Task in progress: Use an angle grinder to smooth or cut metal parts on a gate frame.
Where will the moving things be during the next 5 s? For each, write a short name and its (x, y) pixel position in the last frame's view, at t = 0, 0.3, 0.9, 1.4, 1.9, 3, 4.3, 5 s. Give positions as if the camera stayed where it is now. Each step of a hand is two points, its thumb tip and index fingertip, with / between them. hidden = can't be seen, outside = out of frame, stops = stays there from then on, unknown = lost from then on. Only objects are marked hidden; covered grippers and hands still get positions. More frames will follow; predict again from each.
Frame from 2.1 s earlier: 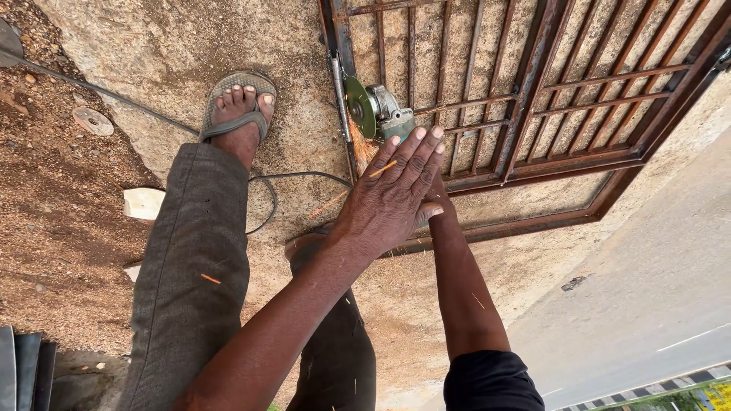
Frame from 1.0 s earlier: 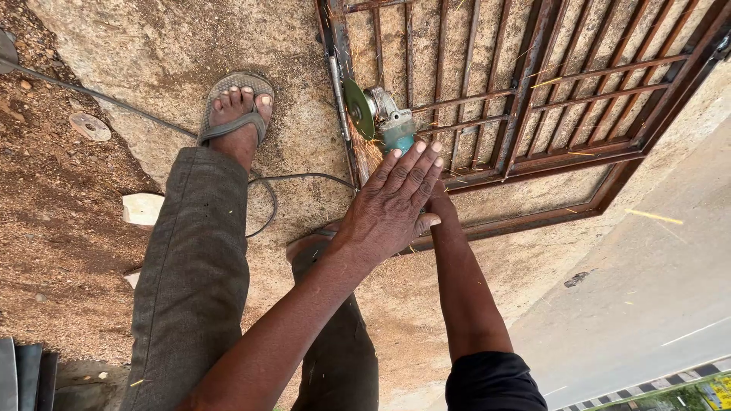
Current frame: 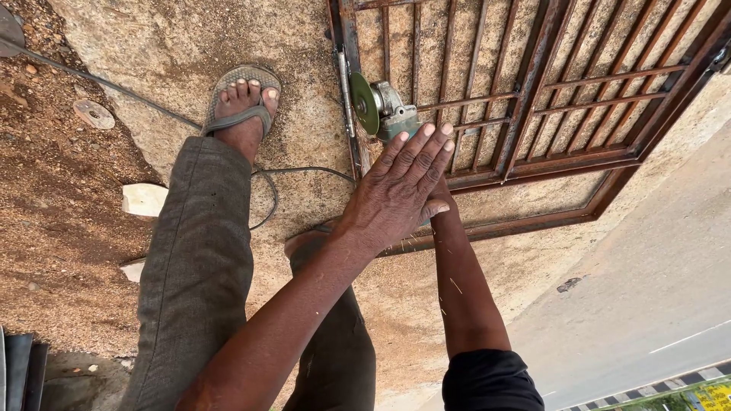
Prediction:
teal angle grinder with green disc: (400, 127) (399, 128) (398, 111) (414, 141) (400, 137) (400, 133) (412, 153) (403, 152)
left hand: (448, 212)/(448, 144) (451, 213)/(454, 146) (449, 205)/(444, 134) (444, 227)/(444, 162) (442, 224)/(439, 159) (442, 225)/(436, 159) (426, 237)/(428, 177) (423, 238)/(424, 177)
right hand: (400, 152)/(401, 141) (403, 148)/(402, 140) (410, 140)/(407, 137) (409, 170)/(419, 154) (401, 164)/(410, 147) (406, 158)/(405, 153) (405, 191)/(428, 169) (397, 184)/(415, 164)

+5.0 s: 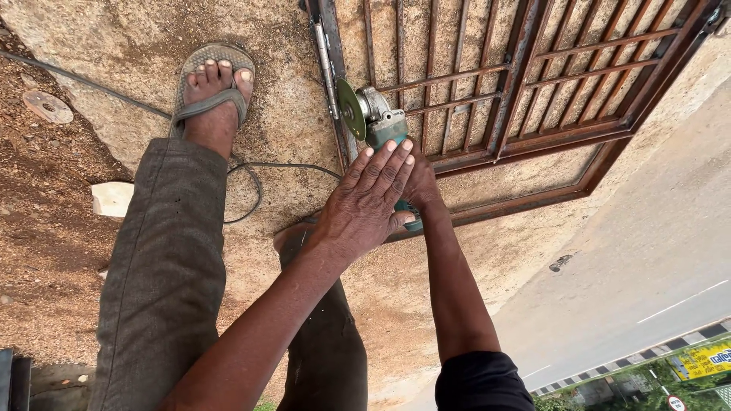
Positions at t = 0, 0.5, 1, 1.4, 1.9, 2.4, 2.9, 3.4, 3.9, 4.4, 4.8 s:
left hand: (411, 222)/(408, 156) (413, 216)/(411, 153) (415, 217)/(415, 153) (412, 226)/(411, 165) (416, 245)/(417, 188) (421, 255)/(427, 202) (419, 249)/(425, 192) (414, 243)/(419, 187) (404, 231)/(403, 172) stops
right hand: (382, 167)/(400, 146) (389, 167)/(396, 159) (390, 163)/(393, 157) (384, 163)/(399, 136) (378, 166)/(402, 127) (378, 171)/(400, 130) (378, 168)/(401, 126) (384, 157)/(401, 125) (377, 162)/(403, 126) (380, 163)/(401, 130) (379, 169)/(398, 138)

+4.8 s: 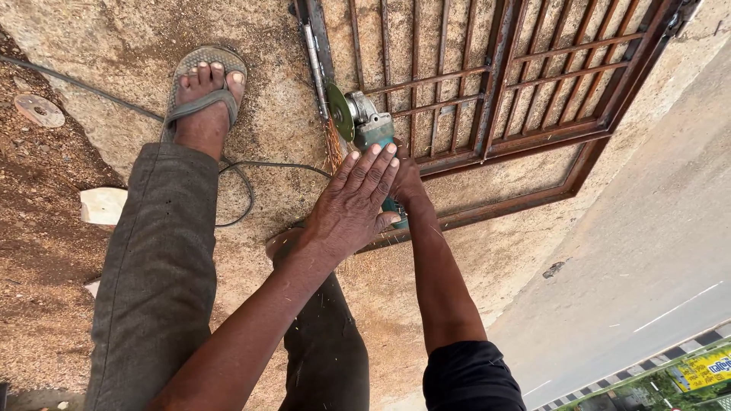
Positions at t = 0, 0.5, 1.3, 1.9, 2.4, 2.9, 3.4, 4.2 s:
teal angle grinder with green disc: (375, 135) (376, 135) (373, 133) (409, 193) (373, 172) (370, 168) (379, 158) (420, 218)
left hand: (399, 218)/(393, 158) (401, 218)/(395, 158) (398, 218)/(393, 158) (398, 233)/(395, 179) (371, 238)/(364, 196) (379, 231)/(366, 186) (393, 220)/(380, 173) (394, 295)/(418, 257)
right hand: (372, 167)/(390, 137) (373, 164)/(390, 134) (368, 158)/(389, 128) (387, 209)/(408, 185) (360, 193)/(386, 163) (357, 191)/(387, 158) (366, 179)/(395, 151) (426, 227)/(401, 217)

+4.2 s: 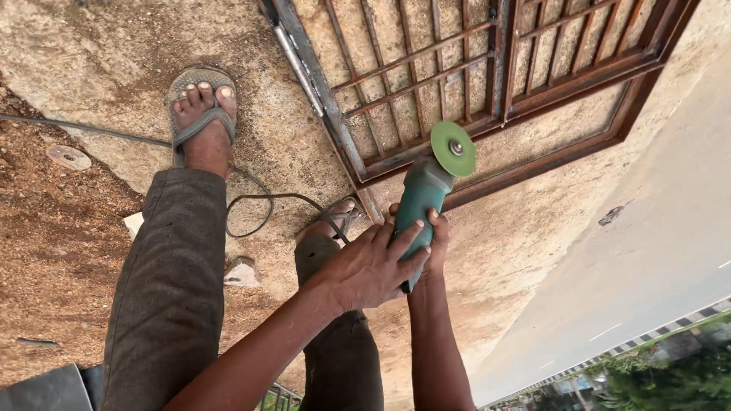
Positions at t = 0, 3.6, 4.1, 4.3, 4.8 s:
teal angle grinder with green disc: (424, 200) (426, 254) stops
rusty barred metal gate panel: (408, 63) (359, 91) (392, 119) (408, 138) (403, 172)
right hand: (427, 211)/(403, 202) (432, 159)/(427, 146) (427, 158)/(422, 144) (439, 157)/(429, 143) (522, 335)/(538, 266)

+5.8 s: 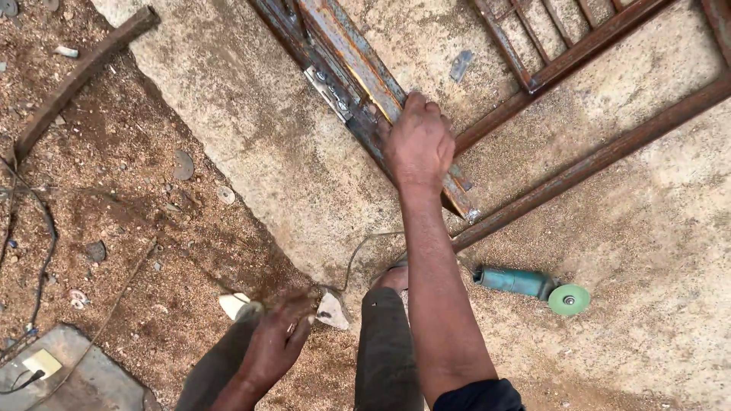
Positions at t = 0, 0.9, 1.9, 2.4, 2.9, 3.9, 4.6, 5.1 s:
rusty barred metal gate panel: (348, 69) (324, 50) outside outside outside outside (287, 37) (255, 64)
left hand: (306, 318)/(308, 299) outside outside outside outside (75, 45)/(85, 47) outside outside
right hand: (380, 123)/(415, 113) (384, 199)/(403, 180) outside outside outside outside unknown

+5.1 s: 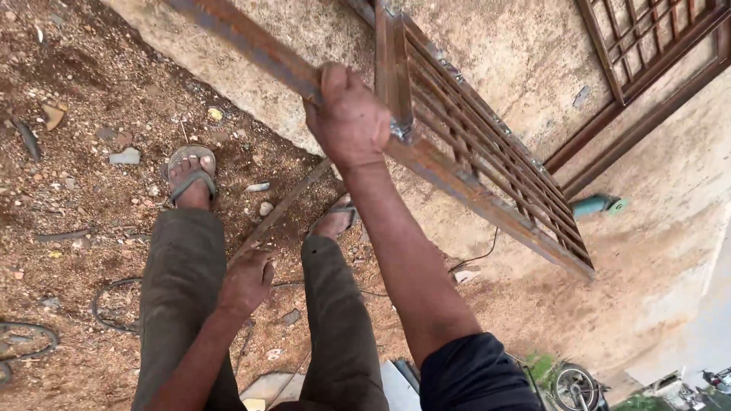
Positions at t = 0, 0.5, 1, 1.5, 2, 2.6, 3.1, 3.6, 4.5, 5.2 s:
teal angle grinder with green disc: (594, 205) (594, 205) (594, 205) (594, 205) (594, 205) (594, 205) (594, 205) (594, 205) (586, 204) (691, 252)
rusty barred metal gate panel: (480, 154) (428, 155) (407, 149) stops
left hand: (269, 263)/(268, 253) (254, 257)/(252, 245) (264, 248)/(259, 241) (281, 259)/(276, 250) (410, 317)/(399, 300) (411, 276)/(400, 260) (455, 348)/(438, 340) (584, 316)/(572, 304) (601, 270)/(596, 265) (694, 290)/(663, 270)
right hand: (315, 79)/(331, 75) (233, 158)/(244, 143) (301, 183)/(301, 175) (358, 379)/(358, 380) (421, 390)/(413, 390) (400, 407)/(399, 401) (538, 385)/(532, 386) (616, 329)/(610, 324) (573, 199)/(561, 201) (676, 265)/(666, 255)

